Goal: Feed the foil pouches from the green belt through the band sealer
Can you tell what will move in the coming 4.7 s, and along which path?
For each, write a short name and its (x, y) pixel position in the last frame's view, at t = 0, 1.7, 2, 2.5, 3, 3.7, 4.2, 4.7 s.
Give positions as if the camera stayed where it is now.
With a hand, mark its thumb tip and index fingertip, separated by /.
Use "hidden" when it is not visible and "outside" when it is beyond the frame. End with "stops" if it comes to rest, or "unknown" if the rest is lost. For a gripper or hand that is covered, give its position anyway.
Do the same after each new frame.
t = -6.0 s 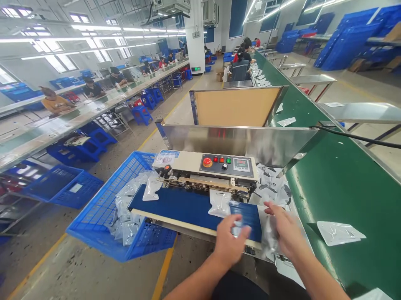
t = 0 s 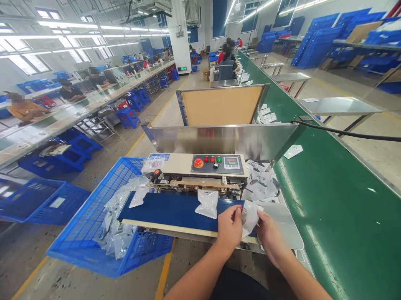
bunch of white foil pouches: (249, 218) (231, 203) (210, 196) hidden hidden hidden hidden hidden
white foil pouch: hidden hidden hidden outside outside (259, 221) (236, 203) (205, 201)
white foil pouch: hidden hidden hidden hidden hidden outside (270, 226) (250, 204)
left hand: (243, 209)/(245, 208) (224, 191)/(222, 195) (204, 200)/(200, 198) (341, 253)/(318, 240) outside/(341, 298) (250, 215)/(248, 230) (228, 195)/(229, 205) (248, 213)/(249, 210)
right hand: (253, 209)/(245, 206) (239, 193)/(239, 197) outside unknown

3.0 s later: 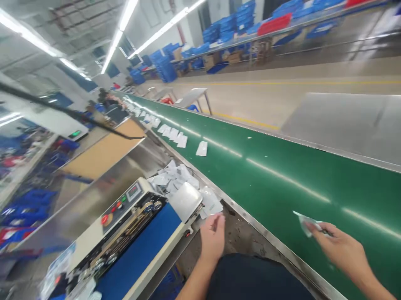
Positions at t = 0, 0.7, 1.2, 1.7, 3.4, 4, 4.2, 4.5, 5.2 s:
white foil pouch: (307, 223) (170, 222) (161, 222) (132, 253) hidden hidden hidden hidden hidden
white foil pouch: (310, 227) (126, 262) (129, 240) (85, 251) outside outside outside outside hidden
white foil pouch: hidden hidden hidden hidden (193, 171) (173, 215) (167, 217) (154, 233) (154, 233)
white foil pouch: hidden hidden hidden hidden hidden hidden hidden (167, 187) (145, 211)
left hand: (224, 216)/(224, 215) (163, 224)/(171, 235) (154, 222)/(162, 228) (158, 226)/(165, 220) (167, 232)/(170, 229) (167, 211)/(171, 223) (159, 212)/(165, 222) (134, 247)/(143, 245) (163, 206)/(171, 206)
right hand: (305, 224)/(310, 232) (170, 218)/(179, 219) (162, 212)/(171, 210) (153, 205)/(159, 200) (196, 169)/(203, 168) (174, 203)/(183, 203) (168, 207)/(175, 207) (182, 180)/(187, 177) (168, 200)/(175, 202)

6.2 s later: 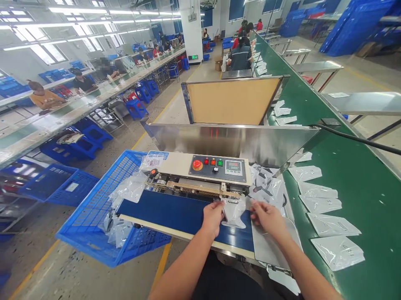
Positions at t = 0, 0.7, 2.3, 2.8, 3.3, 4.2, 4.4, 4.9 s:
white foil pouch: (234, 210) (185, 202) hidden hidden hidden hidden hidden hidden
white foil pouch: hidden (271, 221) (178, 197) (178, 197) (178, 197) hidden hidden hidden
white foil pouch: hidden hidden (357, 253) (356, 263) (289, 231) (223, 212) stops
white foil pouch: hidden hidden hidden (350, 275) (289, 255) (256, 235) (249, 226) (258, 225)
white foil pouch: hidden hidden hidden (364, 296) (305, 273) (273, 251) (269, 250) (287, 258)
left hand: (227, 199)/(225, 203) (262, 216)/(266, 219) (189, 216)/(189, 215) (205, 217)/(204, 216) (277, 231)/(277, 226) (224, 214)/(222, 208) (256, 233)/(247, 214) (250, 214)/(248, 233)
right hand: (254, 201)/(255, 209) (278, 222)/(276, 219) unknown

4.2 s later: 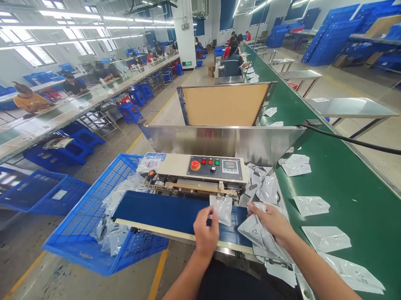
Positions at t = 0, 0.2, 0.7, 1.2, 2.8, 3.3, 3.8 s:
white foil pouch: (253, 228) (246, 220) (255, 219) (225, 208) (225, 208) hidden hidden
white foil pouch: (269, 242) (266, 241) (283, 248) (262, 232) (205, 201) stops
left hand: (223, 211)/(220, 206) (253, 227)/(244, 210) (247, 209)/(246, 228) (216, 204)/(213, 202) (191, 202)/(190, 202) (208, 206)/(205, 206) (210, 217)/(208, 215)
right hand: (245, 202)/(248, 212) (251, 205)/(248, 203) (265, 214)/(266, 222) (248, 197)/(250, 207) unknown

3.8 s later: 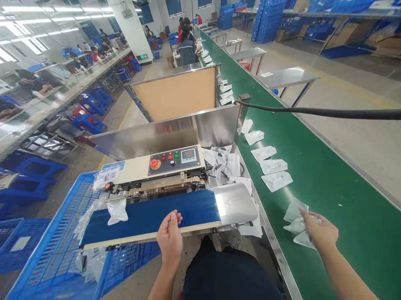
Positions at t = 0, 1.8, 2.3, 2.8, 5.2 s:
bunch of white foil pouches: hidden (213, 203) (221, 200) (217, 208) hidden
left hand: (176, 213)/(177, 211) (198, 198)/(208, 198) (204, 187)/(203, 201) (196, 209)/(195, 202) (182, 205)/(187, 203)

